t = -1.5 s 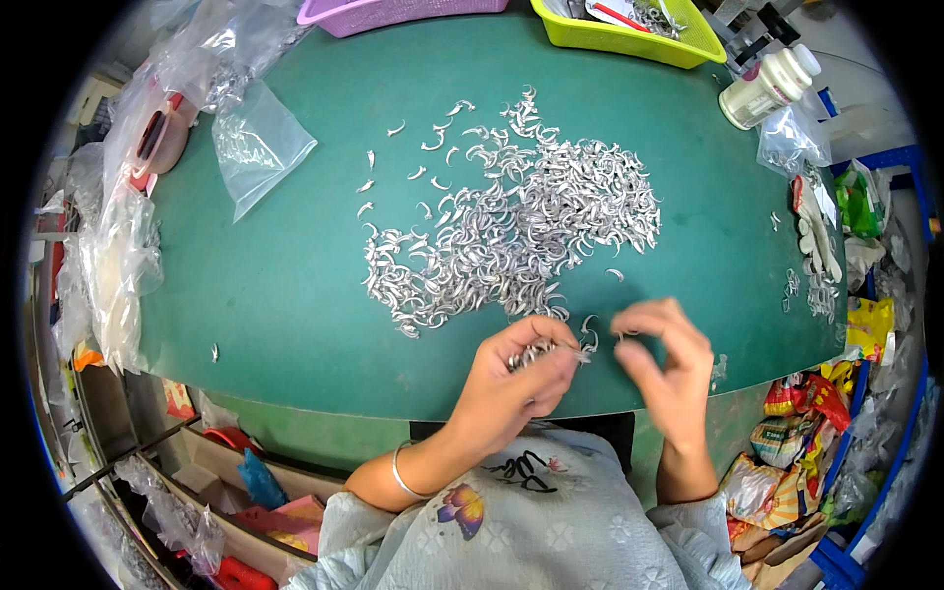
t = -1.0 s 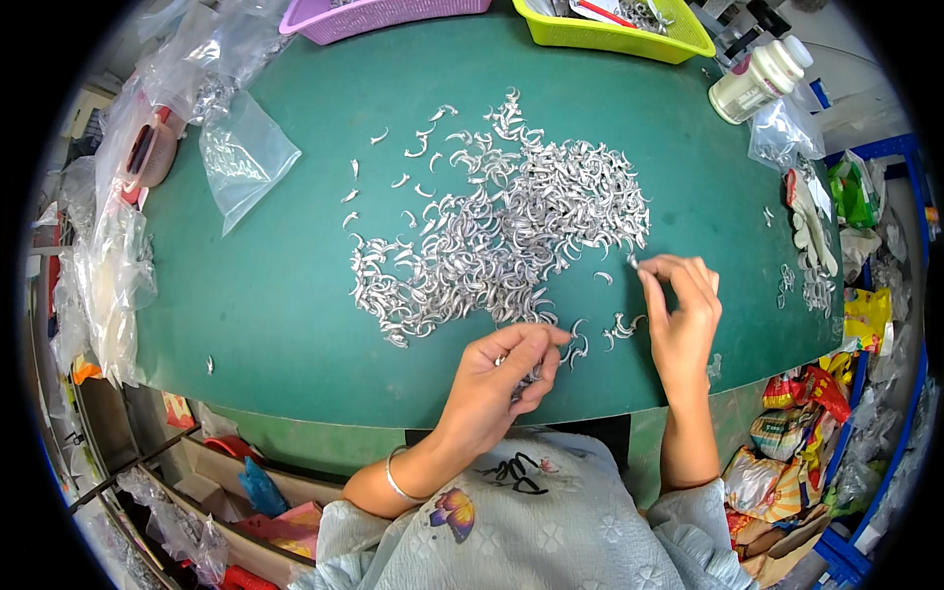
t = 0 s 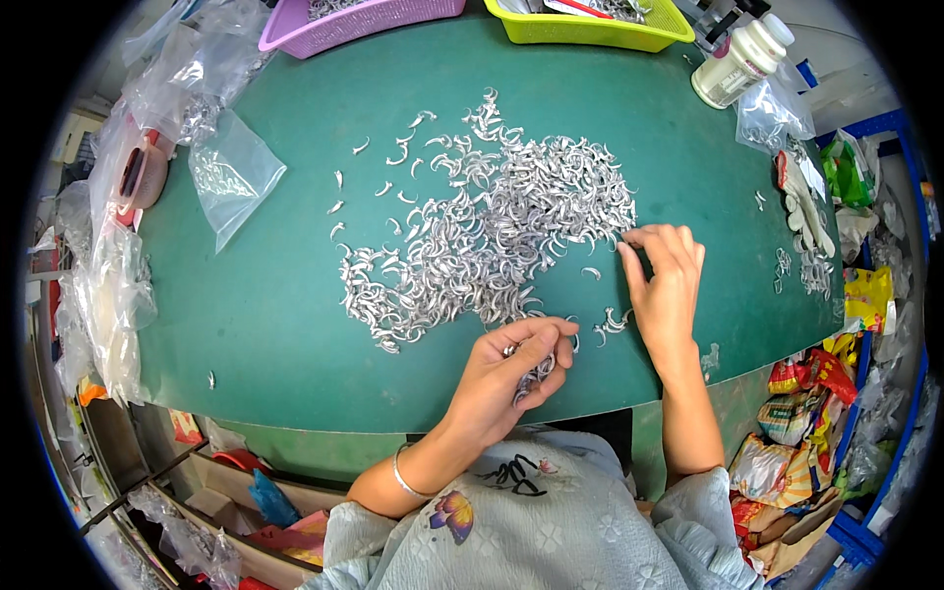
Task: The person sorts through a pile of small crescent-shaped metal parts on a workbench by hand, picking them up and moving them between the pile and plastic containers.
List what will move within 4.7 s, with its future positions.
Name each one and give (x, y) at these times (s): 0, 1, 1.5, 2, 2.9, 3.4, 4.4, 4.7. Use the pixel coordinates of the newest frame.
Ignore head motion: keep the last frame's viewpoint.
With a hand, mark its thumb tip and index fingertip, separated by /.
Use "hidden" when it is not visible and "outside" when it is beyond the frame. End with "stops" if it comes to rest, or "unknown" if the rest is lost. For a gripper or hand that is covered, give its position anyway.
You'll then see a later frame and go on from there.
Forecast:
handful of silver crescent metal parts: (533, 370) (523, 350) (524, 379) (528, 379) (527, 341) (527, 356) (501, 376) (504, 373)
small silver crescent metal part: (621, 239) (577, 347) (570, 351) (565, 366) (585, 321) (582, 349) hidden hidden
left hand: (548, 327)/(572, 338) (564, 350)/(573, 337) (557, 340)/(570, 347) (556, 345)/(574, 347) (569, 334)/(573, 302) (567, 352)/(581, 334) (505, 322)/(525, 329) (518, 323)/(537, 323)
right hand: (623, 248)/(630, 241) (581, 361)/(584, 354) (575, 365)/(585, 352) (573, 378)/(580, 360) (602, 328)/(611, 317) (591, 360)/(593, 346) (597, 319)/(595, 292) (631, 208)/(634, 200)

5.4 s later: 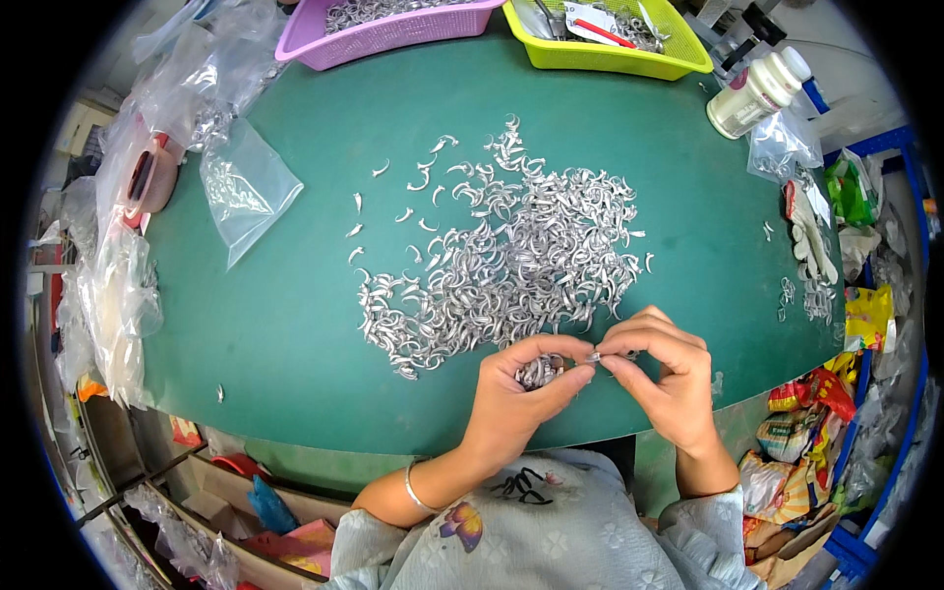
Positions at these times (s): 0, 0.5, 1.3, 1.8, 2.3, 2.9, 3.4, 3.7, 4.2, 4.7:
handful of silver crescent metal parts: (538, 372) (539, 384) (533, 380) (541, 384) (532, 386) (530, 388) (529, 375) (535, 390) (536, 405) (516, 397)
left hand: (583, 371)/(586, 344) (583, 382)/(588, 366) (565, 354)/(583, 342) (592, 388)/(596, 369) (551, 365)/(568, 358) (533, 337)/(563, 355) (569, 374)/(576, 352) (577, 389)/(580, 370) (580, 404)/(580, 385) (534, 371)/(552, 373)
right hand: (606, 361)/(606, 347) (612, 375)/(611, 360) (631, 311)/(626, 303) (608, 376)/(606, 363) (656, 274)/(662, 267) (604, 328)/(614, 316) (589, 360)/(596, 349) (586, 382)/(592, 364) (590, 393)/(592, 378) (602, 325)/(602, 307)

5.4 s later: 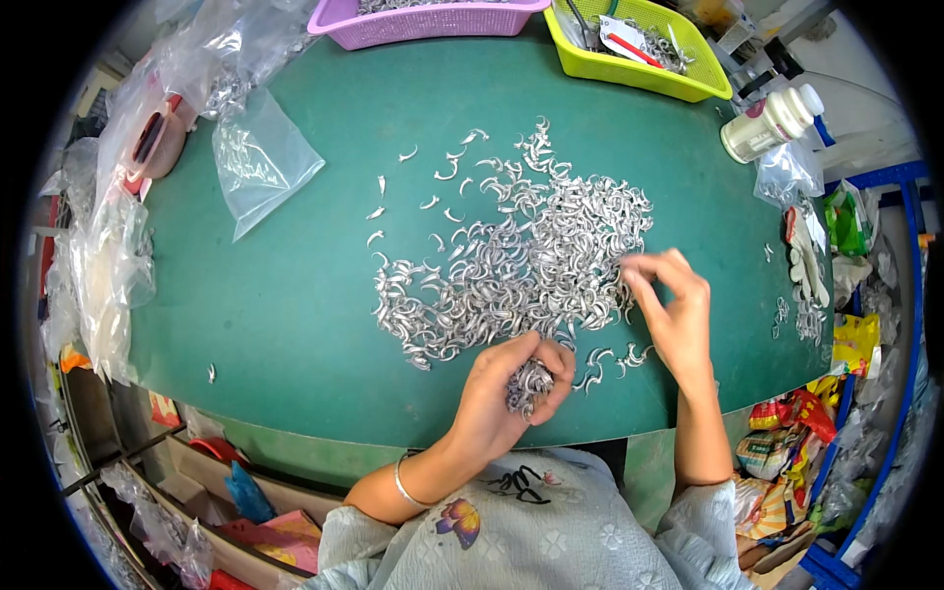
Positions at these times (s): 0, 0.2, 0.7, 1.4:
small silver crescent metal part: hidden hidden (592, 210) (579, 359)
left hand: (531, 332)/(563, 355) (541, 335)/(568, 366) (562, 353)/(580, 354) (568, 365)/(576, 351)
right hand: (623, 282)/(626, 266) (595, 260)/(596, 229) (596, 214)/(600, 200) (583, 364)/(577, 370)

